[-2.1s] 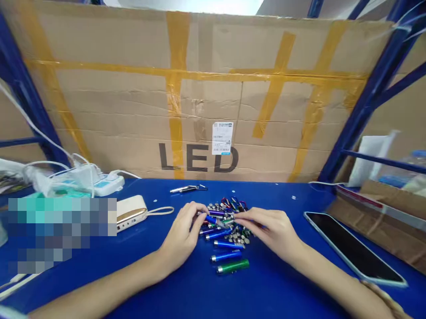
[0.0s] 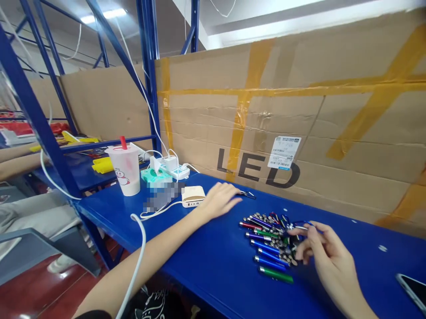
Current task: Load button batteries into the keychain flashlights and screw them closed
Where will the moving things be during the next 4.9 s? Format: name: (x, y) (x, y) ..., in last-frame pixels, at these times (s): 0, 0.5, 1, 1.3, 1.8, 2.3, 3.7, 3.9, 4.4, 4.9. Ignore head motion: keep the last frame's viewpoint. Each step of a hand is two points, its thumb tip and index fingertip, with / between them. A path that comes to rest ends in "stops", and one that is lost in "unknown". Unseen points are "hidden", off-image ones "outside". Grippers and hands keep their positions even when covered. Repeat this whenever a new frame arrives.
blue keychain flashlight: (298, 231) (304, 225) (304, 224) (295, 226) (300, 227) (283, 228) (280, 238) (278, 235) (278, 250) (272, 244)
end cap with blue carabiner: (300, 224) (306, 218) (303, 217) (296, 219) (304, 223) (292, 232) (295, 238) (302, 242) (304, 263) (299, 251)
left hand: (241, 199)/(240, 194) (204, 178)/(189, 171) (209, 179)/(195, 171) (233, 191)/(232, 186) (293, 237)/(288, 233) (281, 224)/(285, 231) (289, 243)/(288, 236) (285, 238)/(287, 240) (282, 233)/(279, 244) (287, 240)/(283, 251)
right hand: (307, 228)/(304, 228) (314, 224)/(310, 222) (311, 221)/(308, 221) (300, 225)/(296, 223) (309, 223)/(298, 227) (294, 231)/(291, 241) (298, 236)/(296, 237) (299, 241)/(297, 241) (292, 253)/(291, 263) (297, 251)/(291, 252)

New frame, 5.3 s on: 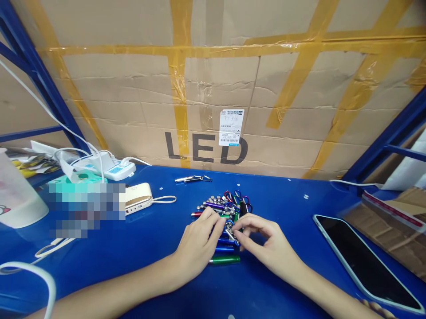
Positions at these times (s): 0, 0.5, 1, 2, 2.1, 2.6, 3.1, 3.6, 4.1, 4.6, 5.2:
blue keychain flashlight: (223, 234) (218, 227) (221, 223) (218, 228) (218, 229) (223, 231) (223, 233) (228, 241) (222, 231) (221, 227) (226, 230)
end cap with blue carabiner: (232, 234) (233, 231) (232, 224) (232, 233) (233, 235) (235, 230) (239, 218) (241, 214) (250, 207) (253, 215) hidden
left hand: (222, 217)/(222, 234) (226, 222)/(224, 235) (227, 222)/(223, 230) (229, 226)/(227, 235) (229, 226)/(226, 235) (232, 228)/(227, 235) (233, 231)/(234, 227) (235, 243)/(235, 234) (230, 232)/(229, 225) (231, 227)/(228, 222) (233, 235)/(228, 226)
right hand: (235, 232)/(235, 234) (233, 227)/(229, 223) (238, 226)/(227, 219) (233, 244)/(225, 238) (234, 243)/(227, 240) (238, 235)/(233, 239) (244, 225)/(234, 218) (244, 220)/(237, 215) (247, 210)/(250, 217) (254, 213)/(262, 226) (239, 228)/(236, 225)

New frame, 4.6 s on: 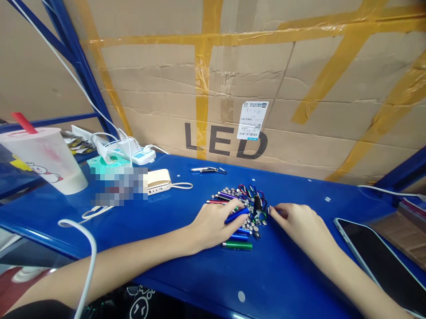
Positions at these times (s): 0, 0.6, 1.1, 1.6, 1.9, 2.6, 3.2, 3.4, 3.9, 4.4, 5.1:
blue keychain flashlight: (237, 214) (241, 217) (248, 216) (234, 208) (235, 208) (237, 210) (237, 209) (235, 214) (229, 217) stops
end cap with black carabiner: (222, 171) (222, 171) (222, 171) (222, 171) (222, 171) (222, 171) (222, 171) (222, 171) (222, 171) (222, 171) (213, 178)
left hand: (247, 215)/(244, 211) (248, 222)/(243, 215) (249, 217)/(250, 225) (241, 213)/(238, 207) (235, 209)/(239, 207) (241, 213)/(238, 207) (244, 216)/(231, 214) (243, 219)/(231, 212) (230, 196)/(223, 193) (207, 181)/(209, 176) (210, 173)/(215, 173)
right hand: (269, 206)/(277, 220) (255, 216)/(252, 214) (259, 213)/(260, 216) (261, 201)/(261, 203) (259, 205)/(258, 206) (258, 204)/(257, 206) (259, 205)/(256, 206) (259, 205)/(256, 205) (260, 208)/(257, 206) (258, 221)/(255, 220) (258, 221)/(255, 224)

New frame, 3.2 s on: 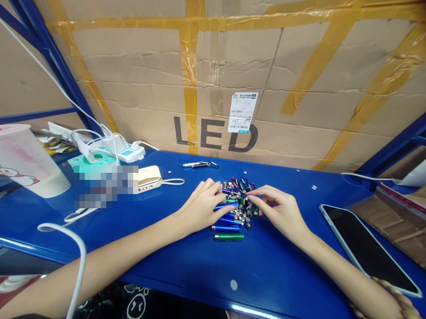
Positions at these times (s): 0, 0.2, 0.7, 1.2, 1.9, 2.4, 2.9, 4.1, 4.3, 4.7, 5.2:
blue keychain flashlight: (228, 202) (226, 207) (221, 211) (221, 211) (221, 211) (221, 211) (221, 211) hidden hidden hidden hidden
black keychain flashlight: (200, 165) (200, 165) (200, 165) (200, 165) (198, 168) (229, 185) (233, 190) (232, 198) (231, 202) (236, 210) (238, 210)
end cap with black carabiner: (214, 165) (214, 165) (214, 165) (214, 165) (205, 173) (246, 189) (251, 193) (243, 203) (243, 207) (245, 216) (247, 214)
left hand: (235, 208)/(223, 207) (234, 212)/(223, 205) (221, 189)/(215, 187) (198, 176)/(201, 171) (201, 167)/(206, 168) (222, 178)/(218, 177) (223, 183)/(221, 179) (236, 196)/(235, 210) (237, 202)/(241, 205) (239, 210)/(239, 212) (241, 213)/(241, 213)
right hand: (250, 197)/(247, 198) (250, 197)/(247, 197) (251, 200)/(248, 198) (248, 213)/(246, 212) (249, 212)/(246, 215) (244, 208)/(245, 186) (255, 198)/(249, 193) (252, 211)/(241, 196) (249, 215)/(239, 198) (242, 220)/(234, 212) (247, 216)/(239, 210)

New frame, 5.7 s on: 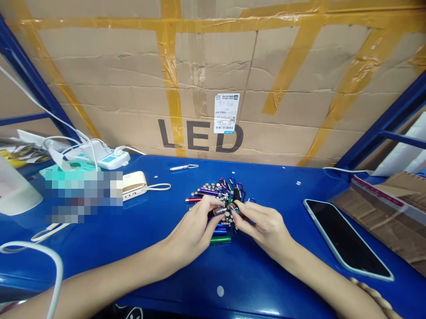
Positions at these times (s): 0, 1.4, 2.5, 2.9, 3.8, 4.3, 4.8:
left hand: (222, 214)/(224, 208) (223, 219)/(224, 217) (220, 211)/(219, 217) (220, 214)/(216, 221) (223, 214)/(227, 207) (220, 210)/(221, 210) (219, 214)/(220, 224)
right hand: (234, 215)/(229, 213) (230, 210)/(242, 233) (228, 221)/(222, 209) (227, 225)/(225, 224) (225, 217)/(217, 209) (230, 216)/(220, 206) (225, 222)/(224, 220)

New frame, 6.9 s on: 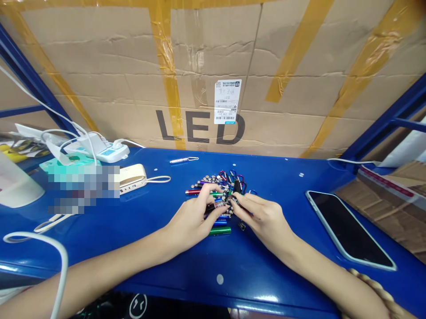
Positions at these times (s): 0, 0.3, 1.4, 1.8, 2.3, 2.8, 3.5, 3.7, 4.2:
black keychain flashlight: (215, 207) (217, 212) (213, 196) (215, 198) (215, 201) (217, 202) (217, 205) (213, 200) (211, 197)
left hand: (224, 206)/(223, 195) (225, 212)/(222, 211) (219, 198)/(218, 192) (220, 200)/(219, 193) (221, 203)/(220, 196) (220, 205)/(220, 203) (227, 204)/(221, 207) (223, 196)/(215, 204) (215, 197)/(217, 200)
right hand: (234, 204)/(230, 204) (234, 202)/(231, 203) (235, 192)/(231, 186) (234, 202)/(235, 196) (233, 206)/(234, 200) (228, 205)/(223, 197) (233, 198)/(230, 202) (242, 188)/(239, 192) (234, 194)/(233, 195)

